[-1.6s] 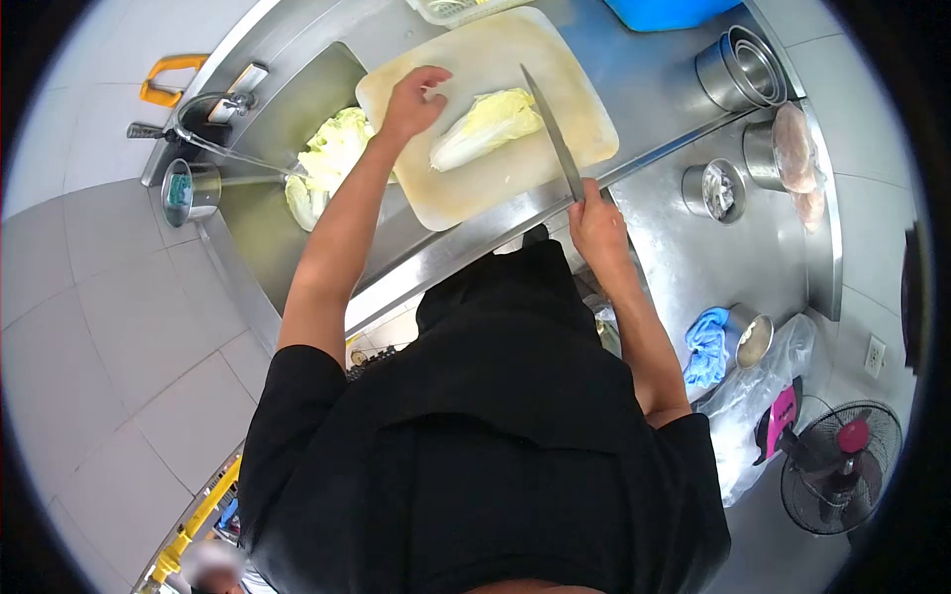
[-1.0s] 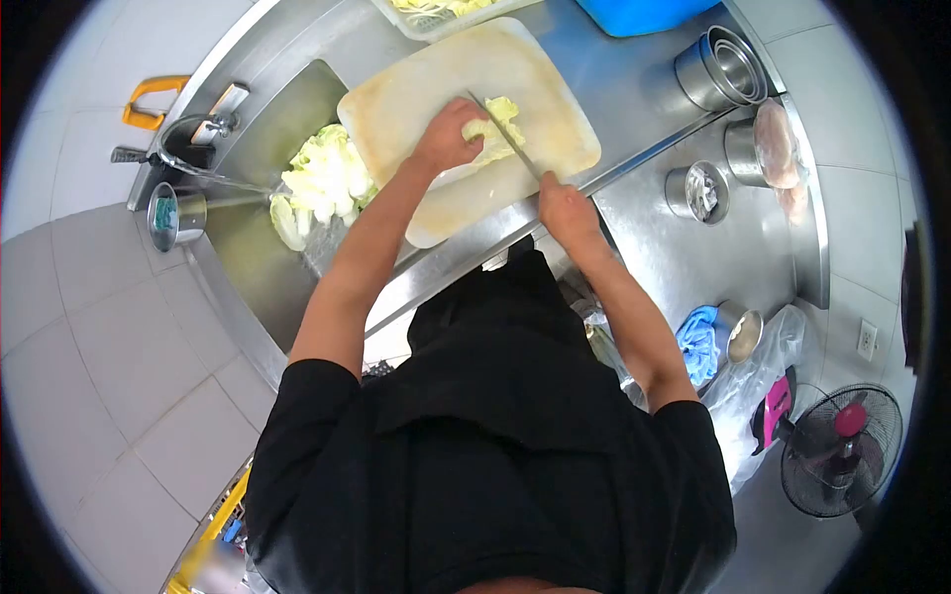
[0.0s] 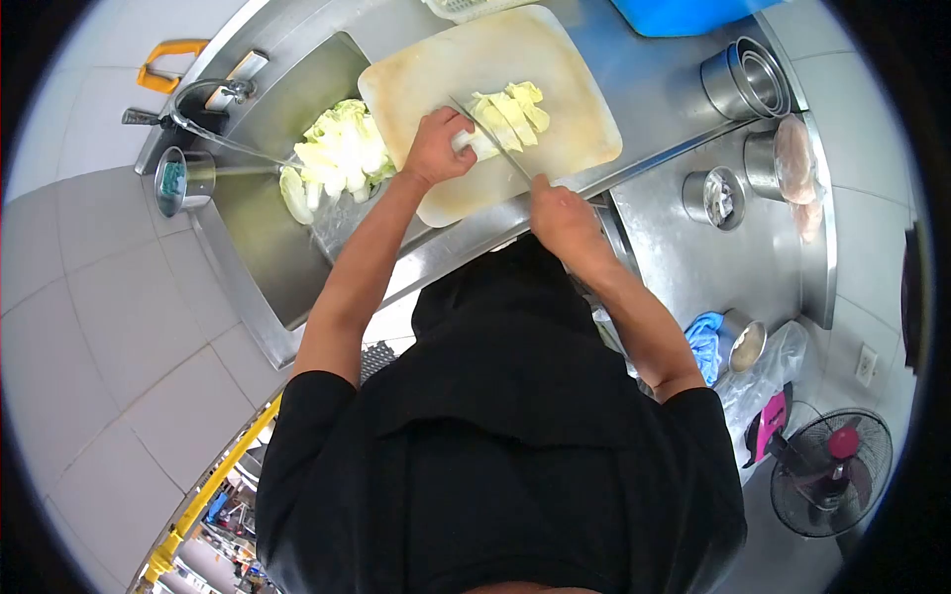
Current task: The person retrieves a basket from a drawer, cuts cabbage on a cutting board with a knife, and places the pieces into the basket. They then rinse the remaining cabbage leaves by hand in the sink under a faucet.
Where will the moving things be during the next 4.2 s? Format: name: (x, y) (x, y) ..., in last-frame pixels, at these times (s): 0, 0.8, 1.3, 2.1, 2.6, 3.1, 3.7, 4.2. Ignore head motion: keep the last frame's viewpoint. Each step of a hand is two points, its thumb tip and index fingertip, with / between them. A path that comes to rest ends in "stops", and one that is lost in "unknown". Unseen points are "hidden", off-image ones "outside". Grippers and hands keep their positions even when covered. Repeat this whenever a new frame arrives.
knife with orange handle: (502, 151) (501, 155) (484, 163) (464, 171) (454, 173) (476, 128) (601, 111) (409, 194)
napa cabbage heart: (492, 126) (493, 127) (491, 128) (489, 129) (490, 130) (493, 127) (493, 127) (381, 173)
left hand: (466, 143)/(469, 127) (468, 148)/(470, 130) (457, 158)/(458, 138) (442, 168)/(440, 152) (437, 168)/(434, 156) (368, 199)/(377, 198) (491, 198)/(477, 181) (380, 157)/(376, 155)
right hand: (547, 194)/(548, 192) (541, 197)/(543, 195) (523, 203)/(525, 203) (504, 210)/(506, 207) (493, 212)/(495, 208) (510, 183)/(516, 177) (612, 155)/(615, 151) (431, 219)/(434, 214)

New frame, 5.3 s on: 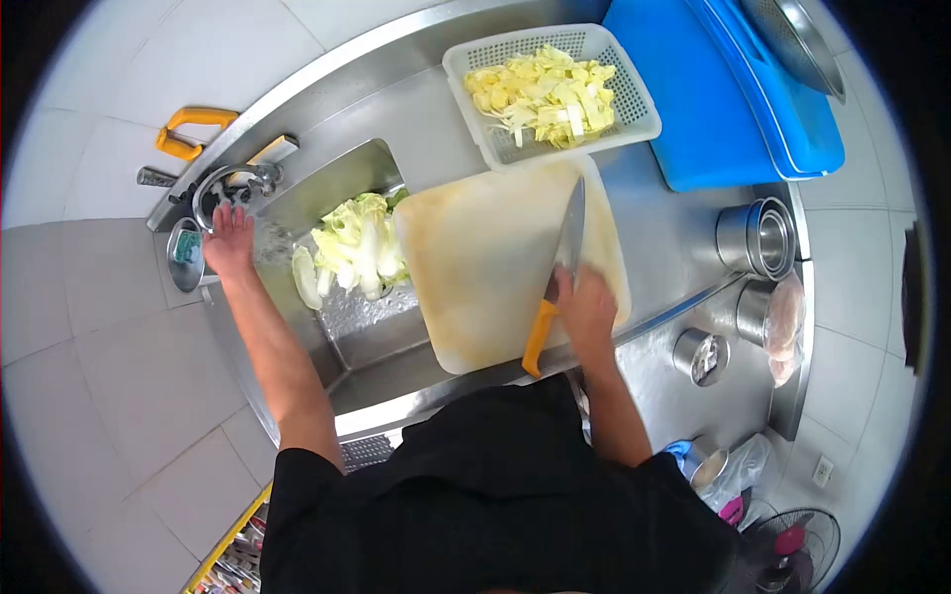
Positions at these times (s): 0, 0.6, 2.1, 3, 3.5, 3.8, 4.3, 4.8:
white plastic basket: (550, 95) (385, 142) (337, 193) (323, 183) (338, 187) (338, 181) (325, 185) (322, 197)
curved metal faucet spout: (204, 186) (222, 170) stops
left hand: (207, 226)/(217, 206) (290, 196)/(307, 192) (281, 282)/(273, 258) (281, 281)/(271, 256) (280, 274)/(271, 248) (282, 269)/(272, 245) (285, 274)/(272, 247) (282, 283)/(268, 256)
right hand: (558, 271)/(576, 256) (321, 242)/(316, 222) (284, 238)/(279, 201) (304, 216)/(281, 181) (301, 234)/(278, 207) (283, 217)/(268, 200) (315, 224)/(293, 174) (304, 221)/(318, 155)

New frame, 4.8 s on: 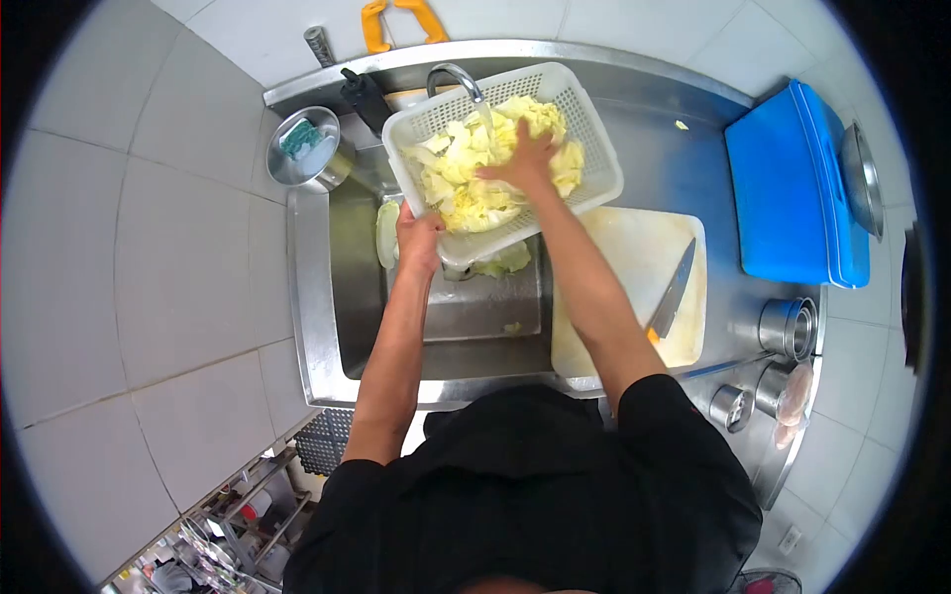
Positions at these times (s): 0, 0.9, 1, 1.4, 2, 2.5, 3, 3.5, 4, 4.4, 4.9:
white plastic basket: (502, 159) (566, 150) (576, 145) (593, 139) stops
curved metal faucet spout: (455, 70) (455, 70) (455, 70) (455, 70) (416, 90) (404, 116) stops
bunch of cabbage leaves: (475, 266) (475, 266) (475, 266) (475, 266) (475, 266) (475, 266) (445, 226) (456, 215) (410, 203) (436, 242) (382, 226)
left hand: (442, 218)/(433, 185) (503, 178)/(501, 151) (517, 168)/(512, 142) (450, 123)/(452, 126) (395, 89)/(420, 92) (428, 177)/(433, 170) (439, 209)/(436, 187) (458, 189)/(456, 189) (407, 189)/(415, 176) (432, 207)/(436, 208) (380, 215)/(378, 209)
right hand: (479, 172)/(516, 120) (568, 157)/(550, 130) (624, 115)/(621, 99) (680, 129)/(681, 126) (484, 138)/(478, 130) (464, 229)/(467, 212) (442, 203)/(444, 196) (476, 219)/(487, 217) (456, 233)/(458, 223) (430, 201)/(442, 192) (457, 239)/(468, 212)

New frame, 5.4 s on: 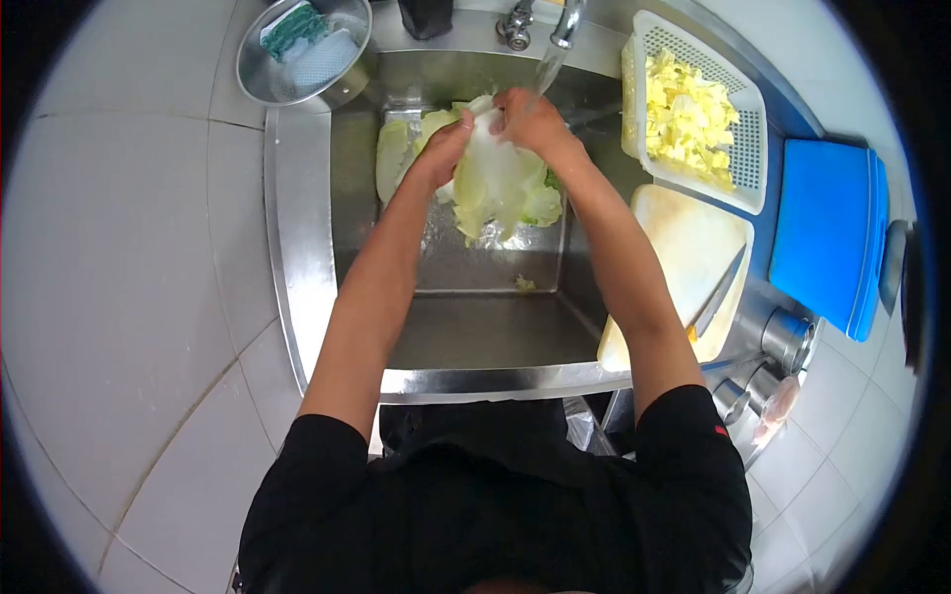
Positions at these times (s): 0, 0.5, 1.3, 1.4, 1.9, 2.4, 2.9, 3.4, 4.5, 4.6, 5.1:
bunch of cabbage leaves: (487, 175) (427, 154) (476, 164) (487, 168) (402, 166) (403, 185) (497, 187) (460, 222) (496, 189) (509, 198) (499, 194)
left hand: (473, 111)/(483, 121) (435, 133)/(429, 128) (461, 120)/(476, 122) (471, 118)/(485, 118) (393, 143)/(386, 140) (395, 158)/(386, 152) (450, 129)/(480, 136) (449, 189)/(446, 182) (474, 134)/(478, 141) (480, 138)/(492, 146) (482, 153)/(489, 153)
right hand: (497, 120)/(503, 110) (520, 179)/(516, 162) (482, 138)/(488, 149) (491, 143)/(496, 151) (455, 162)/(467, 153) (489, 154)/(485, 146) (480, 127)/(484, 126) (456, 141)/(457, 132) (496, 151)/(500, 153) (506, 149)/(511, 155) (501, 172)/(506, 164)

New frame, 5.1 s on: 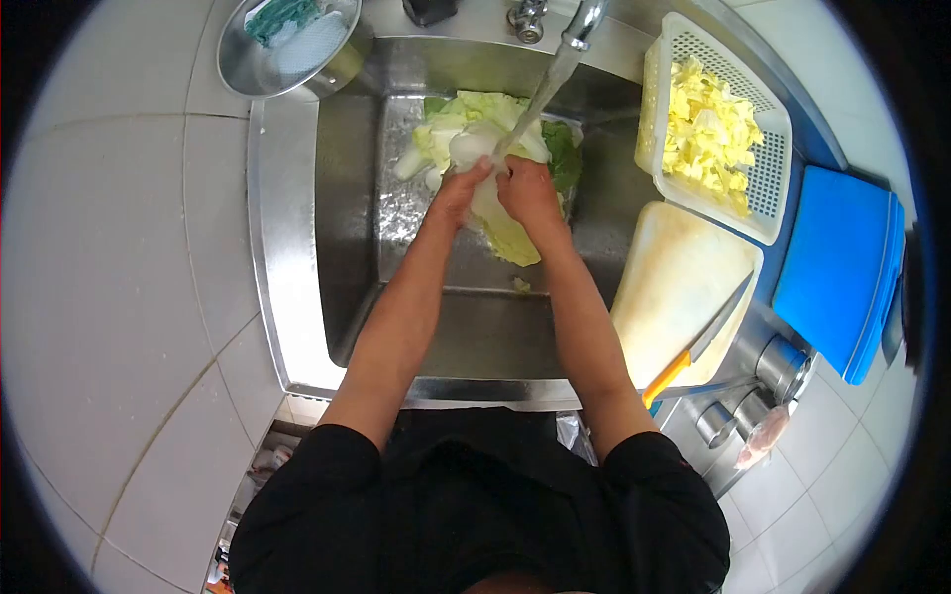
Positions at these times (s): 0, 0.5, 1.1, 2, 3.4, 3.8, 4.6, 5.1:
bunch of cabbage leaves: (498, 196) (494, 218) (483, 201) (409, 234) (486, 187) (401, 195) (487, 199) (489, 205)
left hand: (482, 152)/(490, 151) (471, 163)/(480, 165) (489, 170)/(475, 138) (397, 207)/(381, 195) (483, 155)/(468, 147) (399, 173)/(379, 159) (486, 145)/(478, 129) (477, 161)/(466, 147)
right hand: (501, 174)/(508, 165) (500, 186)/(515, 179) (480, 167)/(484, 141) (480, 149)/(486, 122) (499, 215)/(499, 200) (528, 143)/(541, 123) (498, 148)/(500, 138) (475, 149)/(487, 136)

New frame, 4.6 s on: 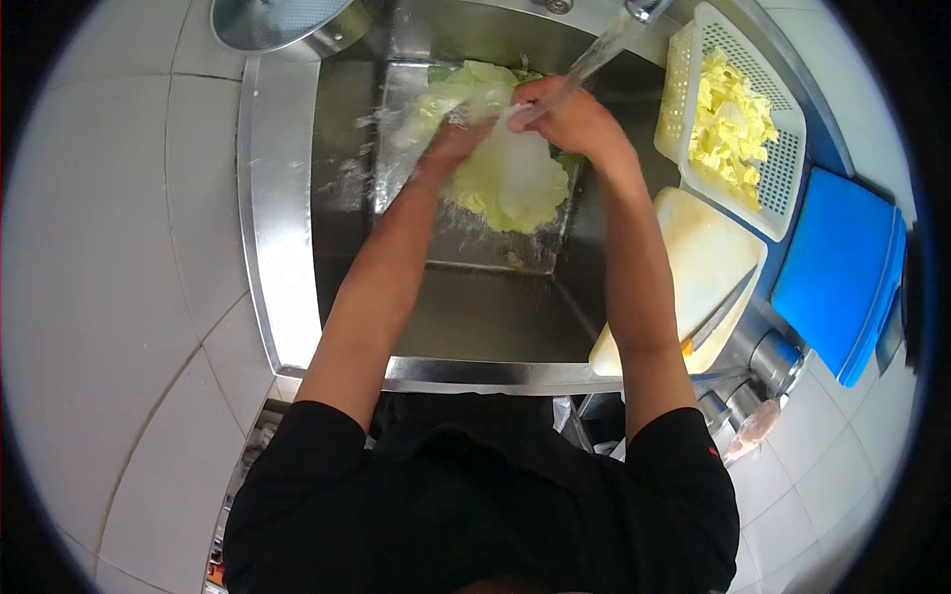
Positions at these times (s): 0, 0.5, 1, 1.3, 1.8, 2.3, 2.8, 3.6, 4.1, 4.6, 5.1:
bunch of cabbage leaves: (498, 172) (498, 179) (403, 178) (418, 174) (493, 162) (426, 105) (395, 182) (389, 231) (407, 213) (473, 193) (410, 175)
left hand: (499, 116)/(489, 99) (486, 132)/(474, 117) (403, 153)/(379, 134) (410, 138)/(393, 126) (485, 99)/(482, 97) (429, 85)/(399, 60) (393, 163)/(358, 132) (388, 202)/(374, 187) (398, 172)/(383, 161) (462, 133)/(469, 134) (398, 130)/(385, 120)
right hand: (516, 119)/(517, 109) (489, 119)/(500, 106) (510, 151)/(531, 133) (472, 125)/(488, 125) (482, 111)/(501, 110) (482, 163)/(482, 159) (471, 136)/(503, 107) (464, 149)/(471, 133) (449, 129)/(447, 128) (461, 170)/(462, 154) (542, 140)/(549, 140)

